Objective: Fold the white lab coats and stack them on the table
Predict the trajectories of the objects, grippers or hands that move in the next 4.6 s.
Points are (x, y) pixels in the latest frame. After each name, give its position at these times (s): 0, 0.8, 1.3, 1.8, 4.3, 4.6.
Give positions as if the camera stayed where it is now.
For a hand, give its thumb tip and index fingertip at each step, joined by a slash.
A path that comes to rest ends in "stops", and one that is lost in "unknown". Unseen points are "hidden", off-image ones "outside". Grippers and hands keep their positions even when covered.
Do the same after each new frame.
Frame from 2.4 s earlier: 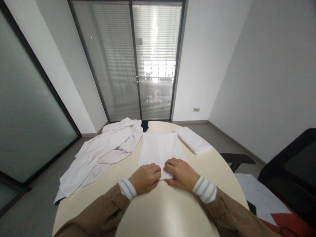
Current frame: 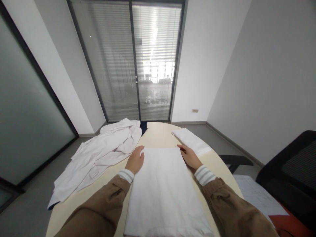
folded white lab coat: (164, 184) (163, 185) (165, 184) (166, 184) (162, 167) (163, 167)
left hand: (143, 153)/(144, 147) (142, 147)/(142, 146) (139, 144)/(142, 144) (145, 148)/(144, 145) (140, 146)/(143, 147) (144, 153)/(143, 146)

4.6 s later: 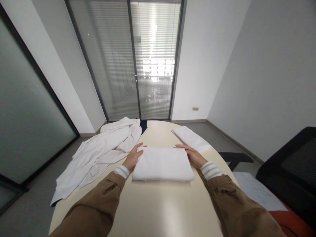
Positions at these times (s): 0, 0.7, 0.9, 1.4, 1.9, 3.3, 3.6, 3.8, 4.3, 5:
folded white lab coat: (163, 164) (160, 164) (160, 165) (158, 163) (158, 162) (164, 161) (166, 161) (167, 161) (166, 154) (180, 137)
left hand: (145, 150)/(143, 144) (159, 166)/(158, 152) (161, 167)/(158, 153) (159, 162)/(156, 151) (159, 161)/(157, 151) (164, 170)/(159, 150) (158, 159)/(154, 147) (154, 155)/(150, 145) (148, 147)/(146, 143) (146, 147)/(146, 144)

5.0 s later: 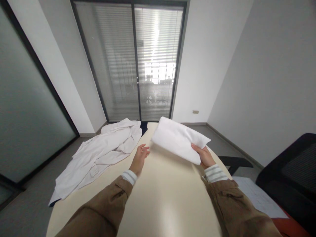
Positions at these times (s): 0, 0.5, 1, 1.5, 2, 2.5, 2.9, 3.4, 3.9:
folded white lab coat: (180, 140) (192, 133) (193, 134) (193, 136) (196, 138) stops
left hand: (146, 149)/(146, 146) (154, 164)/(157, 156) (154, 165)/(156, 156) (154, 165)/(157, 156) (154, 164)/(157, 157) (140, 151)/(141, 143) (111, 139)/(104, 134) (124, 141)/(126, 140) (117, 141)/(113, 135)
right hand: (191, 144)/(190, 140) (199, 139)/(200, 135) unknown

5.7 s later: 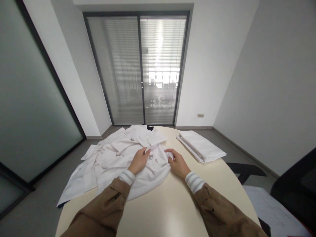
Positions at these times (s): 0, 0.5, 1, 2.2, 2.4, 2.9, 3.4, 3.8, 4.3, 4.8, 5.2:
unfolded white lab coat: (138, 163) (151, 168) (152, 170) (157, 179) (160, 188) (159, 189) (161, 187) (162, 187) (158, 177) (159, 179) (159, 181)
right hand: (170, 159)/(165, 152) (187, 153)/(183, 148) (190, 148)/(189, 148) (181, 146)/(185, 151) (177, 149)/(179, 146) (170, 160)/(170, 160) (188, 149)/(181, 145) (180, 154)/(185, 151) (182, 141)/(178, 134) (168, 151)/(171, 147) (178, 166)/(184, 158)

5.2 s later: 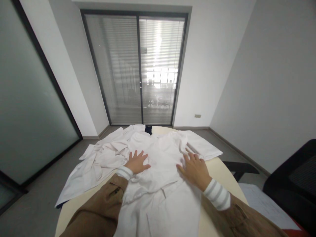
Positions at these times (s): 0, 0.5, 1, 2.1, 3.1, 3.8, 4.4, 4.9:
unfolded white lab coat: (160, 179) (161, 179) (160, 179) (169, 182) hidden (168, 184) stops
left hand: (150, 166)/(148, 156) (149, 165)/(147, 155) (132, 151)/(133, 146) (156, 174)/(154, 157) unknown
right hand: (179, 165)/(184, 157) (197, 159)/(200, 159) (197, 148)/(196, 145) (207, 182)/(219, 188) unknown

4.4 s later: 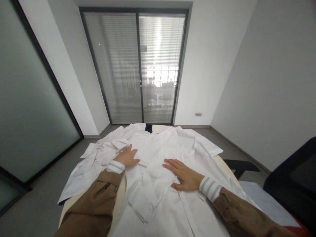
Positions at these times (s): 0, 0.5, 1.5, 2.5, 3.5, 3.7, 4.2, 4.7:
unfolded white lab coat: (167, 180) (167, 181) (166, 178) (166, 174) (168, 177) stops
left hand: (139, 161)/(137, 151) (133, 146)/(134, 140) (148, 160)/(148, 161) (144, 179)/(148, 171) (135, 150)/(137, 145) (135, 150)/(136, 142) stops
right hand: (173, 186)/(163, 165) (164, 186)/(153, 180) (182, 139)/(181, 136) (195, 136)/(194, 137) (198, 167)/(198, 167) (188, 169)/(184, 166) (215, 173)/(213, 171) (188, 166)/(182, 164)

